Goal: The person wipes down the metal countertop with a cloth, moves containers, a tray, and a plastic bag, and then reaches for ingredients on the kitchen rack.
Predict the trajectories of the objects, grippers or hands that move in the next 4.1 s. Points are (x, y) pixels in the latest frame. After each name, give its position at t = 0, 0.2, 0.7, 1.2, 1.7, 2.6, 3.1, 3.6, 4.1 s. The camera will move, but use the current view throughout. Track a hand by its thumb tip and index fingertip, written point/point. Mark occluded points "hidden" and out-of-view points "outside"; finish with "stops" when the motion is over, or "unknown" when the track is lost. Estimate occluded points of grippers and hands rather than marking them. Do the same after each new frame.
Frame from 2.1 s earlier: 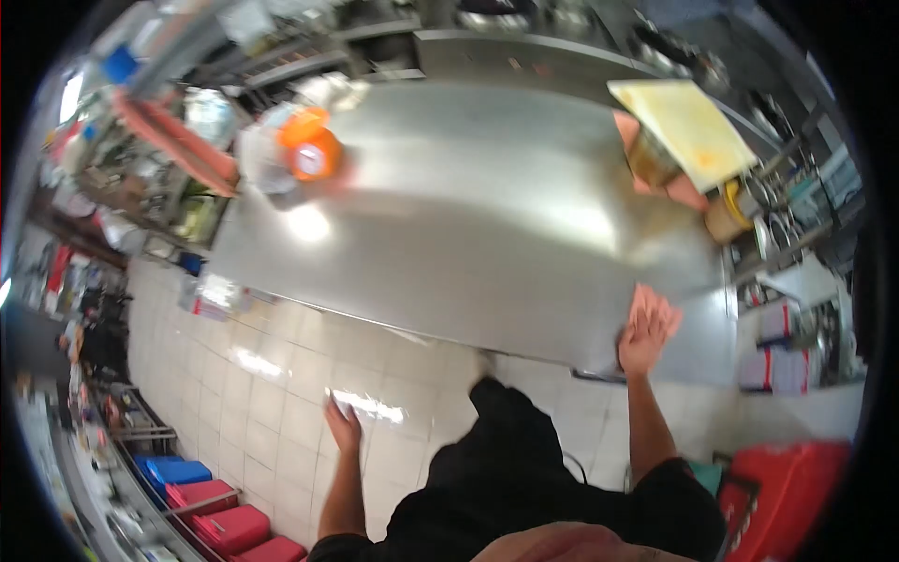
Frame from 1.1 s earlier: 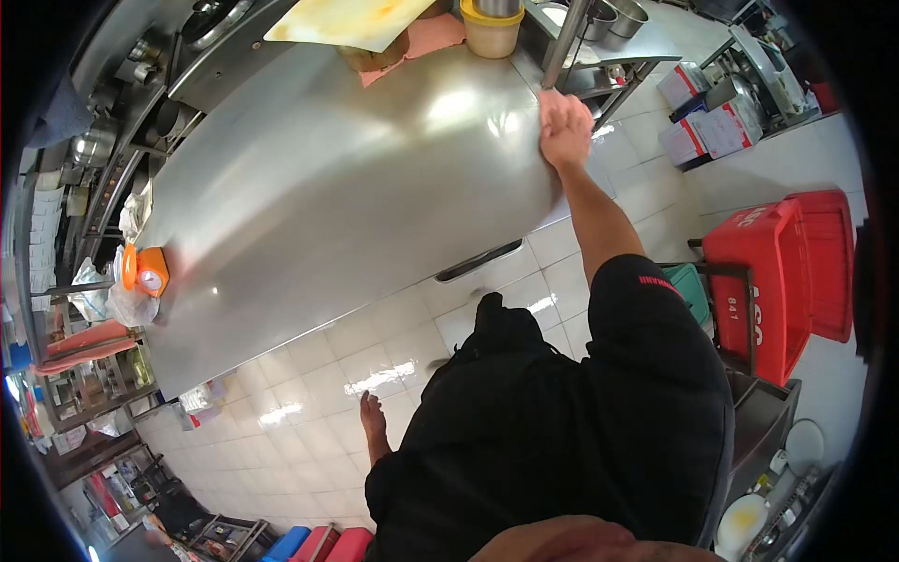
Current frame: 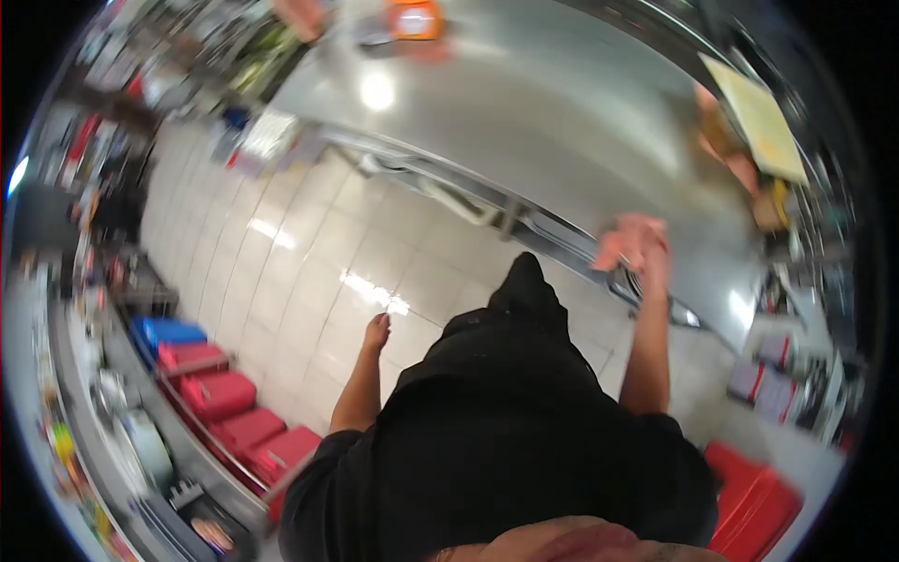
pink wiping cloth: (627, 242) (642, 202) (390, 75) (342, 60) (346, 50) (356, 58) stops
left hand: (388, 313)/(390, 315) (378, 324)/(381, 328) (326, 307)/(334, 312) (290, 288)/(298, 294) (242, 230)/(248, 236) (217, 169)/(222, 173) (204, 160)/(208, 164) (217, 149)/(222, 155) (215, 149)/(219, 153)
right hand: (644, 229)/(635, 226) (627, 198)/(642, 190) (390, 89)/(384, 66) (343, 69)/(341, 58) (341, 58)/(342, 47) (251, 77)/(254, 72) (238, 33)/(244, 32) (235, 27)/(238, 28) (216, 45)/(218, 43)

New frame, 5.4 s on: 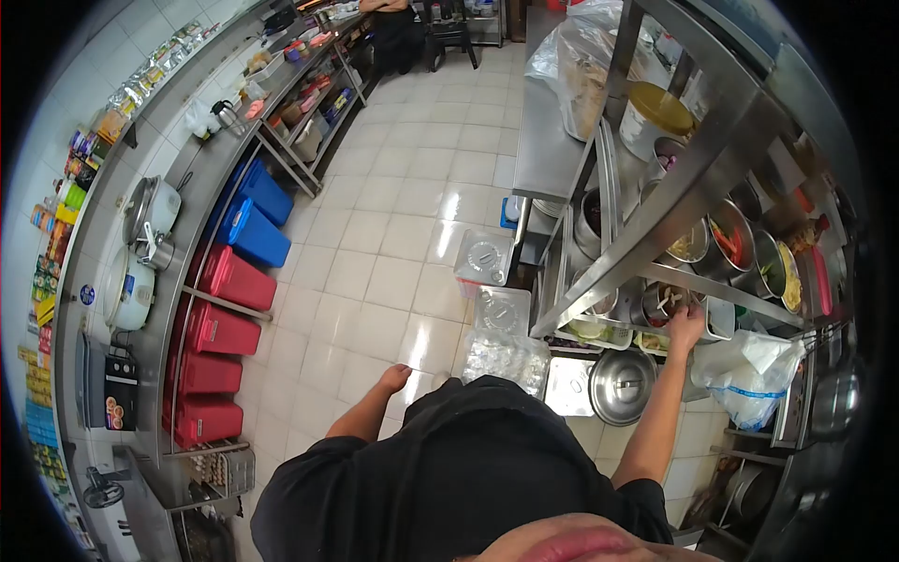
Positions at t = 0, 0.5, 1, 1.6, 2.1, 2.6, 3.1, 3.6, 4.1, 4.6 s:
pink wiping cloth: outside outside outside outside outside outside outside (485, 561) (609, 447) (676, 324)
small steel pot of chopped chili: (663, 303) (661, 304) (663, 306) (688, 344) (579, 511) outside outside outside hidden hidden
left hand: (411, 369)/(410, 370) (429, 362)/(427, 362) (426, 403)/(425, 406) (417, 372)/(416, 376) (430, 318)/(430, 319) (454, 328)/(454, 328) (427, 326)/(426, 328) (476, 299)/(479, 301) (562, 274)/(563, 277) (583, 276)/(579, 273)
right hand: (684, 305)/(682, 305) (680, 307)/(682, 313) (675, 311)/(670, 313) (686, 354)/(685, 350) (572, 523)/(576, 520) outside outside (495, 560)/outside (627, 450)/(633, 442) (694, 312)/(689, 307)

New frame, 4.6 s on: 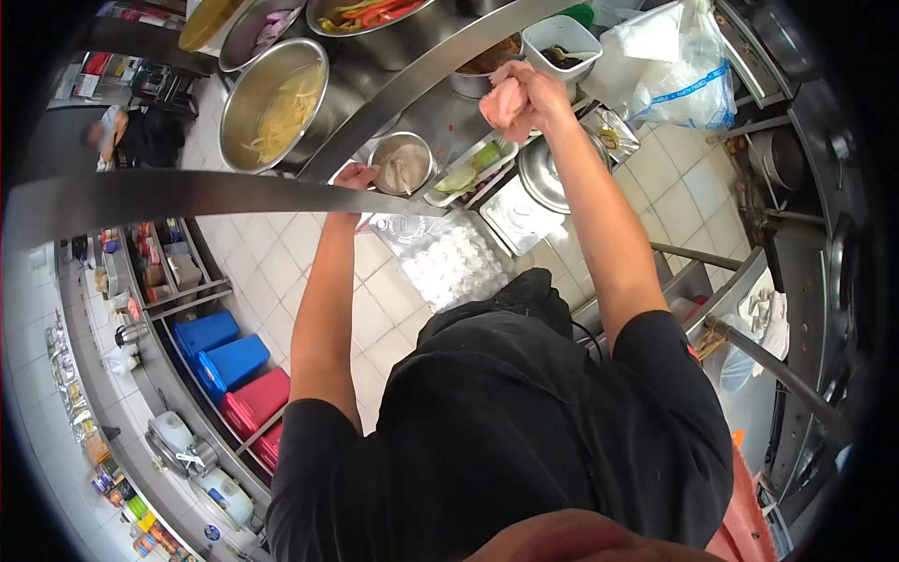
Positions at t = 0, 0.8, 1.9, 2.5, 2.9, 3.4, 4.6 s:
pink wiping cloth: (507, 105) (493, 126) (398, 149) (398, 165) (415, 137) (415, 209) (447, 213)
small steel pot of beige seasoning: (400, 164) (317, 204) (311, 280) (316, 283) (312, 273) (313, 231) (438, 114)
left hand: (376, 167)/(369, 170) (316, 193)/(315, 195) (308, 298)/(306, 302) (311, 301)/(309, 304) (307, 292)/(305, 295) (299, 249)/(298, 251) (350, 205)/(362, 201)
right hand: (516, 72)/(503, 74) (434, 143)/(434, 131) (377, 168)/(384, 168) (375, 157)/(379, 163) (414, 148)/(405, 141) (424, 206)/(419, 183) (453, 242)/(439, 206)

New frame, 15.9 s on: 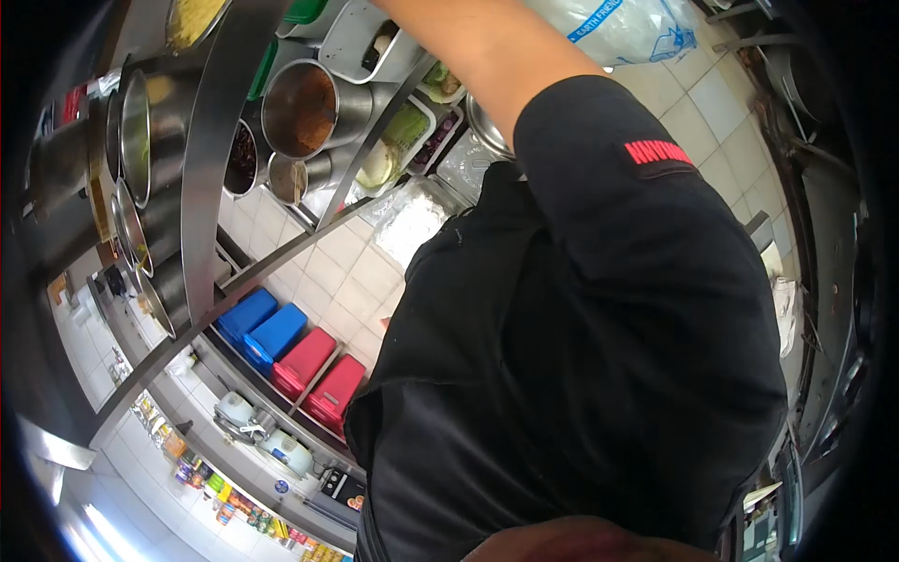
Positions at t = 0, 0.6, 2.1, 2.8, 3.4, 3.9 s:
pink wiping cloth: hidden (387, 316) (392, 321) (410, 307) (410, 315) (415, 324)
white plastic bag with blue stripe: (618, 28) (618, 28) (618, 28) outside outside outside
left hand: (387, 313)/(397, 309) (386, 308)/(396, 305) (390, 311)/(402, 311) (402, 301)/(407, 298) (408, 310)/(417, 306) (412, 317)/(420, 312)
right hand: (283, 0)/outside (264, 22)/outside (322, 0)/outside outside outside outside

